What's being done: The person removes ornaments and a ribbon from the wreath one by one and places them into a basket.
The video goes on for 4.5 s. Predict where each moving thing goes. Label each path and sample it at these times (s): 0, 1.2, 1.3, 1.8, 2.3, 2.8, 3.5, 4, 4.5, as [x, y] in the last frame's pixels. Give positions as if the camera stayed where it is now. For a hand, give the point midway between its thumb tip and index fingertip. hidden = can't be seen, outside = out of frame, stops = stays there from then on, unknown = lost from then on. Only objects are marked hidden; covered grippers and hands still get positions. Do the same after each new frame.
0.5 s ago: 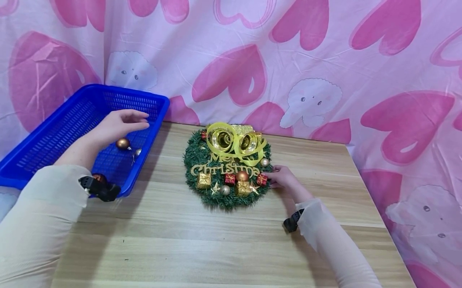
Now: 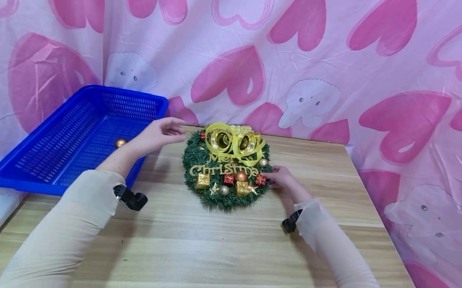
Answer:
small glittery gold ball ornament: [224, 190] [224, 190] [224, 190] [224, 190] [224, 190] [224, 189] [220, 179] [216, 167] [211, 156]
left hand: [185, 130] [221, 169] [222, 173] [223, 185] [223, 191] [224, 192] [222, 181] [218, 169] [213, 158]

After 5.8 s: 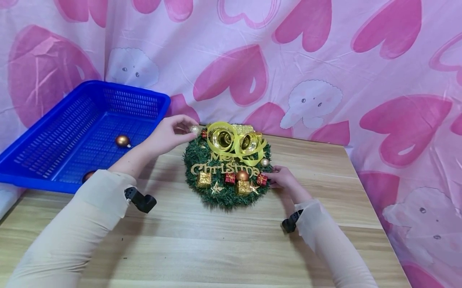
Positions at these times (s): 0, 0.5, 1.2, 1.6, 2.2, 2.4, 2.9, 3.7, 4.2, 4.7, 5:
small glittery gold ball ornament: [195, 130] [179, 119] [149, 111] [134, 111] [132, 124] [133, 128] [130, 174] stops
left hand: [197, 129] [182, 120] [150, 110] [136, 110] [131, 123] [132, 127] [137, 126] [184, 118] [212, 125] [230, 136] [234, 141]

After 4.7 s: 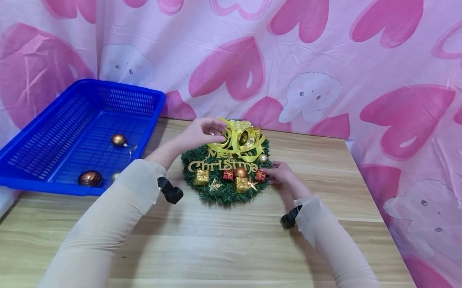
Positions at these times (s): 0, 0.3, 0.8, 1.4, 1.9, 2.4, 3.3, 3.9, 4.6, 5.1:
copper ball ornament: [240, 172] [240, 172] [240, 172] [240, 172] [240, 172] [242, 172] [243, 166] [240, 154] [233, 143] [226, 135]
left hand: [226, 132] [231, 137] [239, 151] [242, 161] [244, 168] [242, 173] [244, 166] [241, 156] [234, 144] [227, 136]

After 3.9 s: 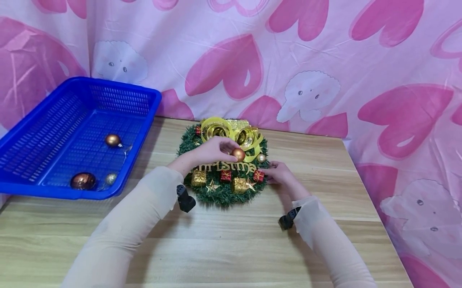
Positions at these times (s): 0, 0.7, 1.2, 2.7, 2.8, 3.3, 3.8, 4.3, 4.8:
copper ball ornament: [238, 154] [231, 144] [223, 136] [190, 121] [187, 120] [162, 111] [139, 106] [122, 105] [102, 104]
left hand: [240, 156] [232, 144] [224, 136] [193, 120] [189, 119] [166, 109] [144, 104] [126, 102] [110, 100]

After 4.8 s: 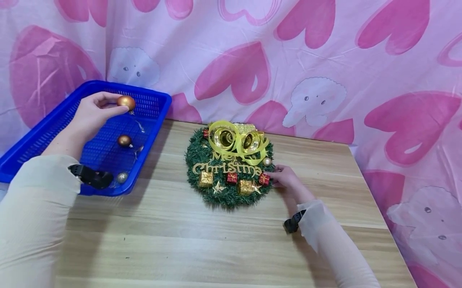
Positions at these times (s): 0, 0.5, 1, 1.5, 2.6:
copper ball ornament: [126, 104] [128, 117] [129, 129] [99, 158] [99, 158]
left hand: [125, 102] [126, 116] [131, 128] [132, 121] unknown

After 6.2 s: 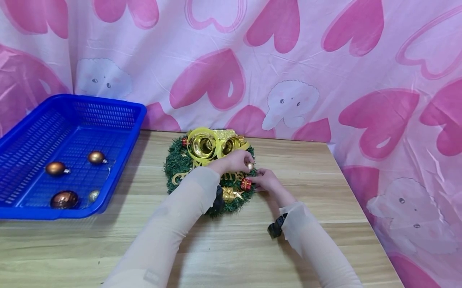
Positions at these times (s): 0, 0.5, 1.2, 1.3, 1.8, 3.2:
small champagne ball ornament: [250, 166] [249, 157] [237, 148] [234, 145] [215, 136] hidden
left hand: [252, 168] [252, 160] [241, 149] [238, 147] [218, 138] unknown

